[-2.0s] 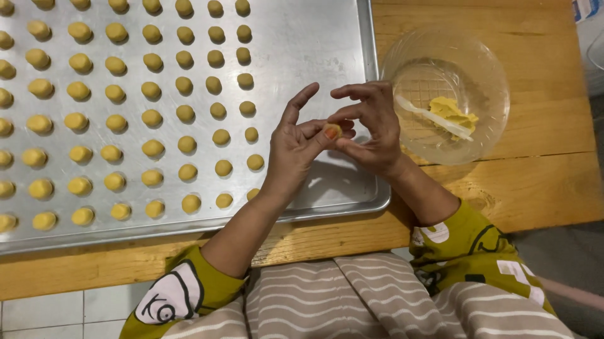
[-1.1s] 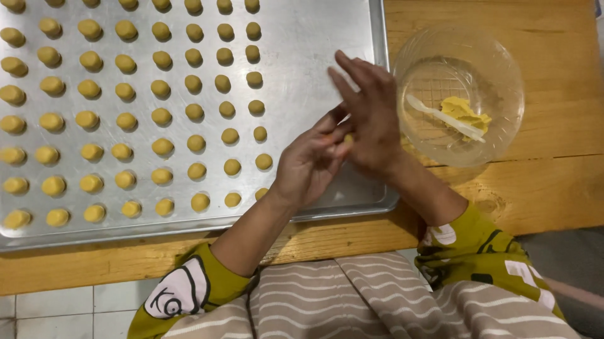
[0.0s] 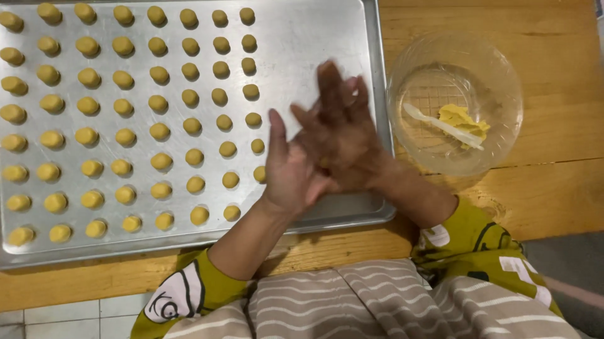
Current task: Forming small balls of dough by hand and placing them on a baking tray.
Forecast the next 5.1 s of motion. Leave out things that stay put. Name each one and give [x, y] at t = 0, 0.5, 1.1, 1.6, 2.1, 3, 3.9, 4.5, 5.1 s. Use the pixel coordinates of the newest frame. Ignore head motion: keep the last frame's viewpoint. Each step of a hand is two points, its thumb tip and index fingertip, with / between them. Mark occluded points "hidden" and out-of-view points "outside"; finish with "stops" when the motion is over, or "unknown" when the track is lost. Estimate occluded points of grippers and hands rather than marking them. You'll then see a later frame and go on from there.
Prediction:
left hand: [281, 115]/[344, 92] [278, 111]/[328, 86] [280, 107]/[341, 89] [276, 117]/[330, 85] [307, 147]/[325, 103] [266, 134]/[304, 91] [296, 119]/[330, 102] [292, 109]/[321, 94] [328, 127]/[328, 121]
right hand: [312, 214]/[288, 123] [286, 252]/[239, 197] [299, 205]/[279, 120] [291, 246]/[246, 179] [309, 199]/[280, 116] [303, 231]/[256, 158] [303, 204]/[271, 121] [306, 140]/[321, 117] [312, 132]/[319, 110]

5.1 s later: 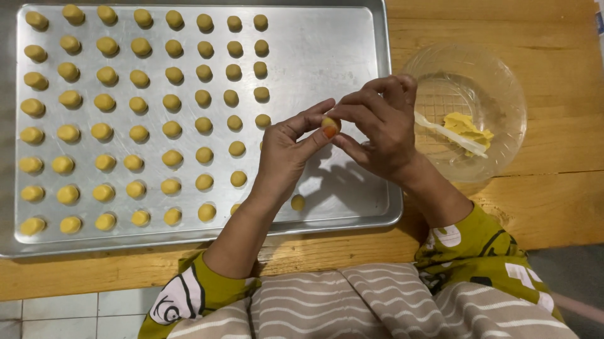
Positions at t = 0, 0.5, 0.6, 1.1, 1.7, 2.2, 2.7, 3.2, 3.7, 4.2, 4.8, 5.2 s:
small yellow dough ball: [330, 124] [328, 130] [331, 128] [305, 162] [297, 174] [300, 174] hidden hidden hidden hidden hidden hidden
white plastic spoon: [449, 135] [449, 135] [449, 135] [449, 135] [449, 135] [449, 135] [436, 123] [510, 137] [504, 129] hidden hidden hidden
left hand: [337, 128]/[336, 122] [339, 131]/[336, 126] [341, 134]/[337, 126] [278, 97]/[272, 80] [289, 104]/[290, 93] [299, 109]/[299, 96] [348, 142]/[349, 124] [393, 183]/[398, 162] [387, 178]/[392, 163] stops
right hand: [321, 133]/[328, 111] [315, 135]/[324, 118] [316, 133]/[324, 116] [309, 168]/[304, 153] [300, 173]/[294, 166] [353, 137]/[359, 130] [440, 129]/[451, 126] [505, 157]/[510, 148] [506, 156]/[495, 151] [496, 150]/[484, 152] [489, 156]/[481, 163] [475, 153]/[475, 155]

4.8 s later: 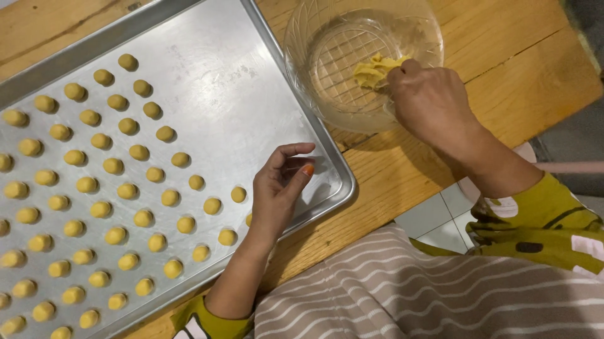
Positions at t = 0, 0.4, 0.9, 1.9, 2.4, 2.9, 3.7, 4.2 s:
small yellow dough ball: hidden hidden hidden [352, 112] [348, 103] [341, 97] [351, 92] [238, 175]
white plastic spoon: hidden hidden hidden [376, 105] [375, 101] [397, 74] stops
left hand: [310, 165]/[310, 149] [307, 164]/[307, 149] [311, 166]/[308, 148] [310, 167]/[309, 149] [311, 168]/[308, 148] [310, 169]/[308, 148] [312, 167]/[308, 148] [194, 147]/[239, 120]
right hand: [414, 85]/[410, 96] [398, 90]/[400, 91] [398, 96]/[399, 103] [386, 103]/[387, 109] [380, 105]/[380, 103] [351, 110]/[358, 97] [345, 101]/[349, 87] [241, 179]/[221, 167]

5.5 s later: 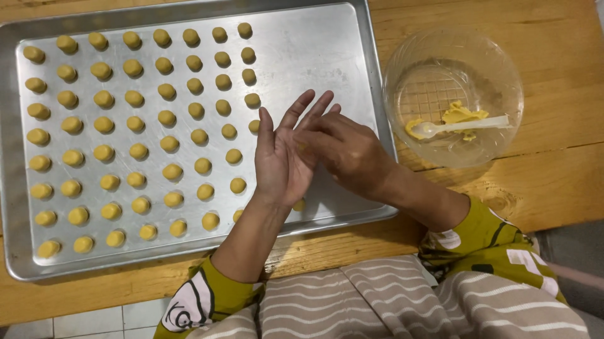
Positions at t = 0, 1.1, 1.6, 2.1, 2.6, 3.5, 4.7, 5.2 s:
left hand: [261, 109]/[314, 92] [265, 110]/[319, 98] [316, 117]/[343, 98] [299, 148]/[314, 126] [287, 127]/[328, 93] [303, 123]/[339, 108] [290, 117]/[329, 111] [297, 155]/[308, 111]
right hand: [303, 143]/[293, 134] [313, 152]/[299, 155] [283, 195]/[263, 128] [301, 176]/[280, 92] [287, 241]/[248, 167] [311, 209]/[272, 116] [311, 194]/[275, 106] [307, 205]/[267, 122]

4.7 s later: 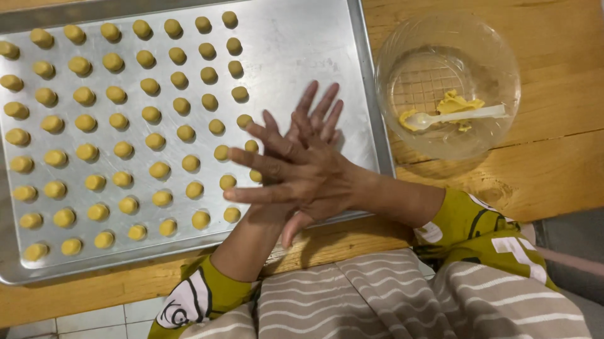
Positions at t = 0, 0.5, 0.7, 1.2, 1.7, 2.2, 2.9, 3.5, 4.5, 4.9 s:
small yellow dough ball: hidden hidden hidden hidden [304, 139] [324, 127] [320, 129] [323, 125] [304, 129] [283, 146]
left hand: [278, 113]/[318, 105] [286, 152]/[296, 105] [258, 118]/[300, 84] [285, 120]/[306, 89] [264, 108]/[318, 96] [319, 125]/[321, 102] [326, 124]/[330, 123] [329, 131]/[326, 123] [228, 93]/[217, 77] [227, 97]/[218, 85]
right hand: [301, 193]/[260, 102] [297, 204]/[252, 119] [289, 235]/[238, 163] [294, 205]/[250, 122] [309, 146]/[292, 67] [316, 134]/[327, 115] [309, 137]/[313, 112] [310, 134]/[319, 112] [304, 139]/[300, 124] [289, 149]/[274, 138]

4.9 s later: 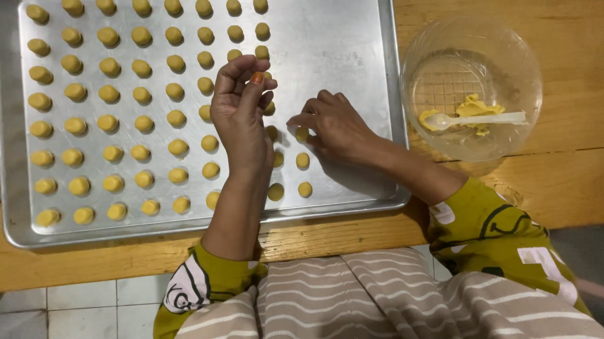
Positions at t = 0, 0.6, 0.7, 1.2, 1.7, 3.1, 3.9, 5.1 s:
white plastic spoon: [476, 120] [476, 120] [476, 120] [464, 124] [465, 115] [502, 119] [504, 116] [468, 133]
left hand: [260, 76]/[252, 63] [271, 77]/[264, 65] [275, 79]/[267, 64] [367, 134]/[372, 109] [369, 138]/[375, 126] [371, 139]/[378, 131] [373, 140]/[380, 132] [379, 143]/[385, 124]
right hand: [307, 138]/[294, 126] [302, 133]/[297, 125] [312, 133]/[304, 117] [467, 128]/[469, 117] [472, 119]/[472, 108] [493, 131]/[496, 116] [509, 125]/[508, 117] [462, 140]/[461, 125]

